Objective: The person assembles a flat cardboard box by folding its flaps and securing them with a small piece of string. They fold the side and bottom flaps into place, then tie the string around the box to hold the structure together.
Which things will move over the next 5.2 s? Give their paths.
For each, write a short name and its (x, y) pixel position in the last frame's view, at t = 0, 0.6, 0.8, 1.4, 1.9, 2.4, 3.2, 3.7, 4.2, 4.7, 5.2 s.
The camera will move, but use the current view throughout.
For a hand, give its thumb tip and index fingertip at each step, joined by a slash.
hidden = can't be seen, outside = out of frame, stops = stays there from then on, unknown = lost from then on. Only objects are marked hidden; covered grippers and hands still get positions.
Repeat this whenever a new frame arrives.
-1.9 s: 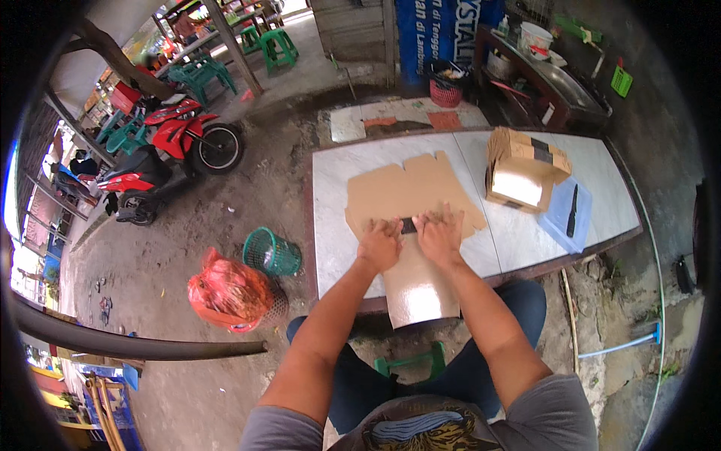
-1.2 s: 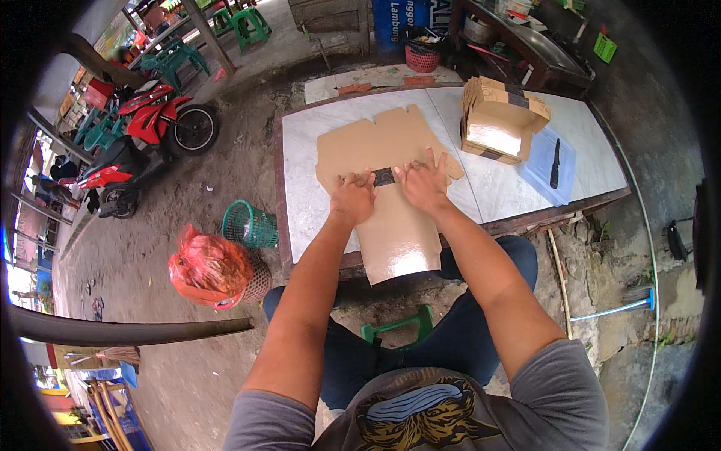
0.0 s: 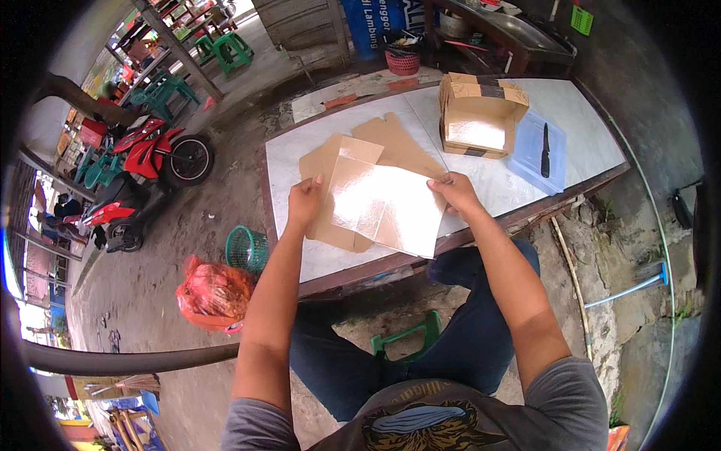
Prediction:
brown cardboard food box blank with glossy lining: (377, 201) (364, 190) (364, 194) (366, 220) (359, 224) (362, 232) (364, 237) (366, 237) (361, 238) (364, 246) (369, 245)
left hand: (321, 178)/(324, 190) (312, 170)/(311, 166) (315, 175)/(315, 171) (348, 181)/(343, 169) (394, 236)/(361, 218) (394, 235)/(360, 217) (406, 239)/(382, 213) (416, 236)/(392, 213) (380, 237)/(340, 215) (358, 219)/(345, 215) (365, 216)/(352, 215)
right hand: (429, 183)/(437, 187) (401, 183)/(408, 138) (383, 182)/(390, 144) (371, 189)/(357, 168) (372, 184)/(373, 176) (376, 196)/(377, 196) (380, 199)/(378, 198) (378, 205)/(379, 204) (385, 232)/(380, 225) (366, 264)/(375, 232) (385, 209)/(390, 206)

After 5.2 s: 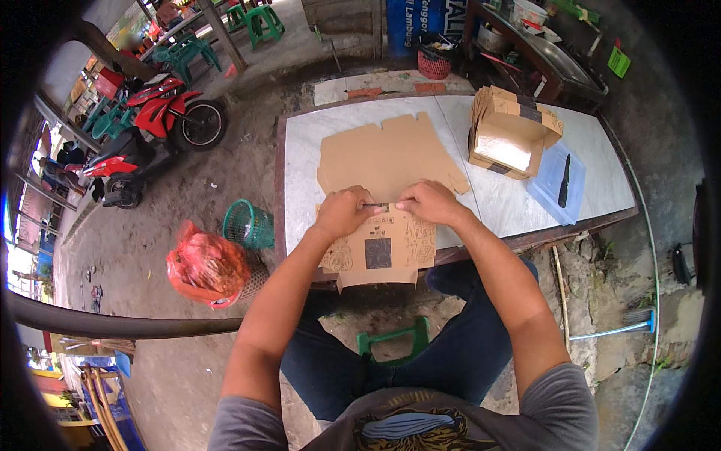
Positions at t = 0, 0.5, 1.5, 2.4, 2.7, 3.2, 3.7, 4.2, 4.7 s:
brown cardboard food box blank with glossy lining: (379, 242) (388, 245) (394, 247) (389, 253) (388, 256) (386, 193) (383, 201) (373, 221) (387, 230)
left hand: (380, 212)/(366, 208) (387, 222)/(370, 220) (366, 227)/(344, 226) (374, 230)/(357, 231) (388, 224)/(374, 230) (338, 180)/(349, 182) (387, 225)/(371, 211) (373, 173)/(361, 157) (362, 182)/(357, 170)
right hand: (401, 208)/(406, 207) (398, 214)/(401, 212) (406, 210)/(417, 209) (408, 218)/(423, 213) (405, 216)/(414, 205) (409, 182)/(409, 176) (403, 185)/(399, 181) (384, 170)/(382, 160) (401, 174)/(401, 170)

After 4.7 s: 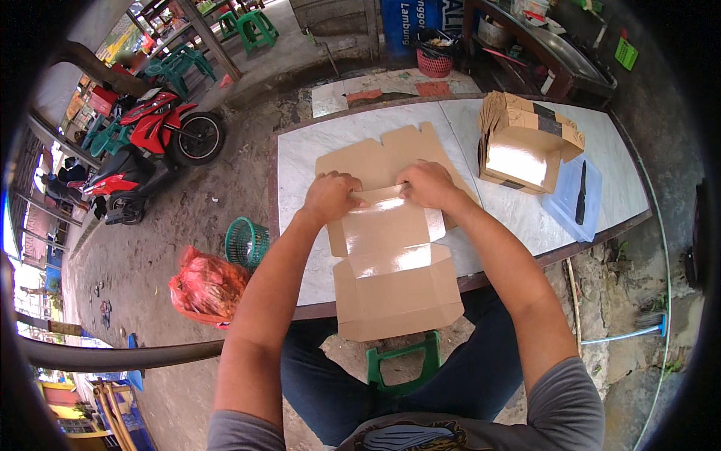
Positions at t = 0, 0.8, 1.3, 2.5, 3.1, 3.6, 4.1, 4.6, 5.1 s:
brown cardboard food box blank with glossy lining: (392, 257) (390, 256) (388, 260) (392, 265) (386, 262) (393, 265) (392, 268) (386, 259) (375, 244)
left hand: (363, 206)/(357, 192) (344, 204)/(344, 202) (346, 208)/(350, 203) (394, 228)/(380, 203) (388, 230)/(374, 203) (392, 231)/(375, 202) (394, 226)/(373, 200) (343, 216)/(323, 193) (343, 233)/(330, 224)
right hand: (406, 194)/(405, 189) (404, 192)/(404, 191) (408, 202)/(403, 197) (401, 219)/(401, 200) (381, 214)/(389, 202) (377, 208)/(387, 201) (388, 212)/(396, 200) (412, 196)/(417, 195) (420, 179)/(424, 179)

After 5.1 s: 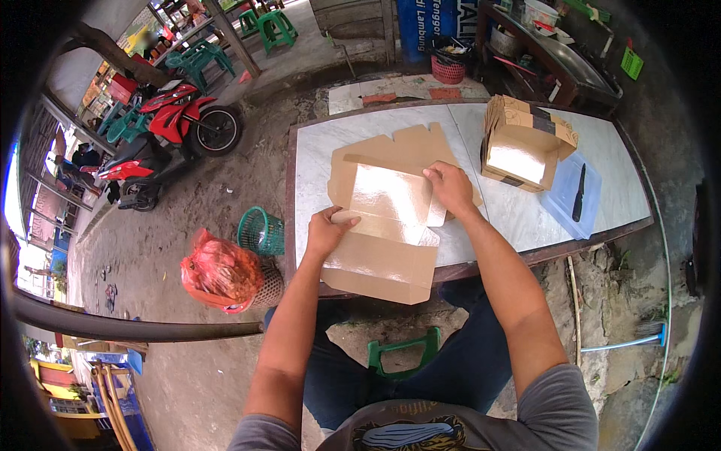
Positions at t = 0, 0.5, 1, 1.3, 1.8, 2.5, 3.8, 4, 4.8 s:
brown cardboard food box blank with glossy lining: (383, 231) (384, 221) (390, 188) (399, 211) (390, 249) (379, 232) (365, 242) stops
left hand: (354, 219)/(343, 211) (344, 209)/(342, 208) (355, 216)/(352, 209) (353, 227)/(353, 212) (343, 233)/(349, 220) (391, 179)/(400, 173) (395, 165)/(392, 196) (402, 163)/(397, 195) (396, 193)/(390, 201)
right hand: (427, 172)/(431, 173) (435, 164)/(437, 162) (456, 187)/(460, 187) (436, 187)/(442, 168) (399, 191)/(408, 189) (410, 186)/(414, 188) (411, 200)/(412, 198) (413, 199)/(414, 200) (406, 196)/(407, 200)

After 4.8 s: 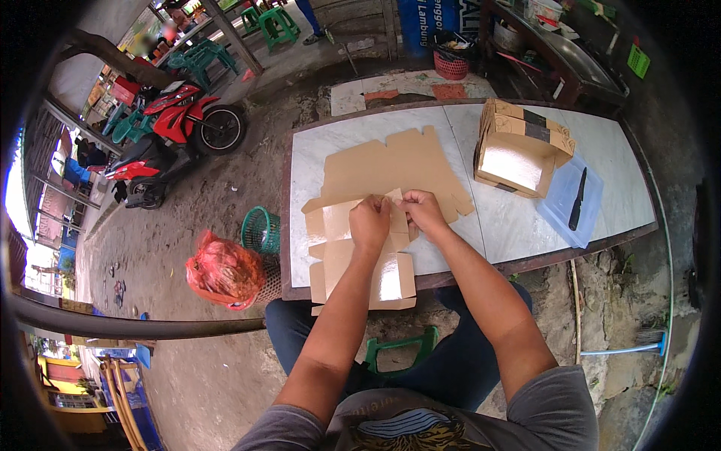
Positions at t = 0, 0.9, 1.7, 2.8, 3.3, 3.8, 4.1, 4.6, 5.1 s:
left hand: (387, 199)/(381, 207) (385, 210)/(381, 200) (385, 208)/(381, 203) (388, 210)/(383, 199) (388, 208)/(385, 199) (393, 213)/(386, 202) (393, 216)/(387, 203) stops

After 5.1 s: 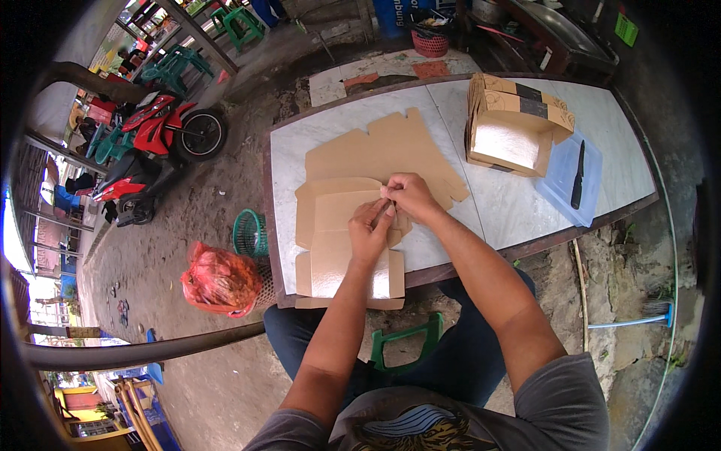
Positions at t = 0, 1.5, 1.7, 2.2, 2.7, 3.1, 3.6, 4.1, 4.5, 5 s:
brown cardboard food box blank with glossy lining: (348, 241) (364, 229) (362, 226) (368, 235) (382, 239) (383, 244) (386, 248) (391, 251) stops
left hand: (388, 210)/(385, 200) (326, 204)/(314, 194) (324, 200)/(313, 193) (329, 200)/(326, 194) (338, 192)/(341, 206) (337, 199)/(344, 209) (343, 204)/(348, 214) stops
right hand: (382, 189)/(388, 196) (409, 183)/(412, 175) (389, 180)/(390, 159) (328, 181)/(332, 177) (344, 197)/(350, 198) (347, 203)/(350, 207) (350, 201)/(351, 205) (353, 206)/(353, 210) stops

